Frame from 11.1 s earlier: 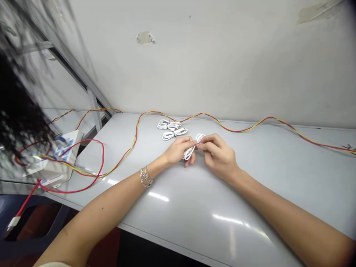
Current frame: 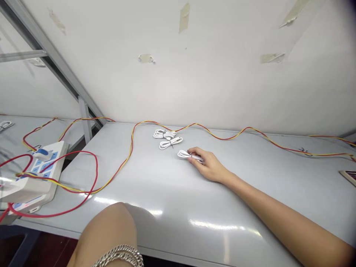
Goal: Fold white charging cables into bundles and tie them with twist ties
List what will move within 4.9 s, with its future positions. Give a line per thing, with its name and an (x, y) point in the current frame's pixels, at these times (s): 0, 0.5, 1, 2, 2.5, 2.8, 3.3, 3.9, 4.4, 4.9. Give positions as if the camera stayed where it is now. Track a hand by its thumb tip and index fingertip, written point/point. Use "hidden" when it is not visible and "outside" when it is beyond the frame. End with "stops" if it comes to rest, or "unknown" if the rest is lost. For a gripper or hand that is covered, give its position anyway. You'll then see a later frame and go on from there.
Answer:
right hand: (190, 158)/(187, 155) (189, 155)/(186, 152) (188, 155)/(185, 151) (189, 158)/(189, 148) (189, 157)/(188, 147) (190, 157)/(189, 147) (191, 154)/(192, 147) (190, 155)/(193, 147) (191, 152)/(191, 145) (192, 152)/(193, 144)

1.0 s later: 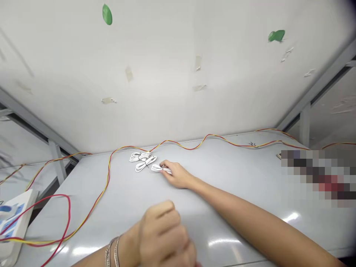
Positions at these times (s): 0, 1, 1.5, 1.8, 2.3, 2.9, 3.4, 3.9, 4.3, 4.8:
right hand: (162, 172)/(159, 168) (162, 175)/(161, 165) (162, 174)/(161, 165) (162, 173)/(162, 164) (162, 171)/(164, 163) (162, 172)/(164, 164) (162, 169)/(163, 162) (163, 169)/(164, 161) (162, 171)/(162, 162) (162, 171)/(161, 162)

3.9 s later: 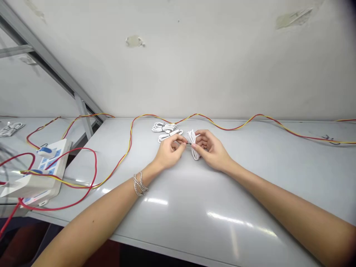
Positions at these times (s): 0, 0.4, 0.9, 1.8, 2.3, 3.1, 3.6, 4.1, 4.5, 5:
black twist tie: (190, 144) (190, 146) (190, 146) (191, 149) (192, 146) (191, 146) (189, 144) (185, 138) stops
left hand: (187, 144)/(186, 144) (190, 145)/(187, 150) (189, 146)/(187, 149) (187, 148)/(188, 148) (188, 144)/(188, 144) (187, 145)/(185, 146) (186, 141)/(183, 144) (180, 137)/(178, 140) (181, 139)/(179, 135) (184, 145)/(187, 138)
right hand: (192, 145)/(193, 137) (191, 147)/(191, 137) (190, 147)/(190, 137) (189, 152)/(186, 144) (188, 150)/(191, 144) (190, 149)/(195, 146) (190, 149)/(195, 145) (194, 141)/(200, 136) (193, 141)/(199, 136) (196, 141)/(195, 135)

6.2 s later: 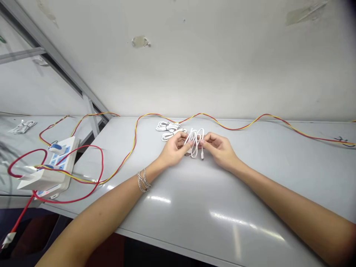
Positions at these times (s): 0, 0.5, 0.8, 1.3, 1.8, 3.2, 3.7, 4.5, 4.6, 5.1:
white charging cable: (194, 142) (189, 138) (189, 141) (190, 141) (187, 142) (191, 148) (191, 146) (192, 147) (191, 147) (186, 147)
left hand: (195, 141)/(189, 141) (186, 133)/(182, 136) (192, 139)/(184, 138) (191, 136)/(185, 133) (188, 136)/(181, 130) (197, 145)/(189, 137) (189, 139)/(186, 137) (190, 135)/(191, 138) (188, 133)/(188, 137) (180, 130)/(180, 138)
right hand: (199, 141)/(203, 146) (207, 131)/(212, 140) (205, 133)/(210, 140) (200, 138)/(204, 142) (195, 141)/(199, 144) (194, 149)/(195, 149) (200, 135)/(203, 138) (202, 136)/(202, 138) (201, 137)/(201, 139) (198, 141)/(198, 140)

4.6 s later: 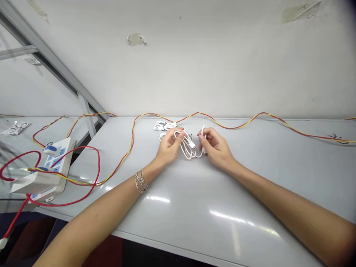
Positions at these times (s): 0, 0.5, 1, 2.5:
left hand: (186, 132)/(186, 137) (178, 129)/(178, 138) (189, 139)/(177, 140) (194, 140)/(184, 132)
right hand: (198, 136)/(199, 138) (195, 141)/(196, 139) (189, 151)/(193, 146) (192, 144)/(200, 150)

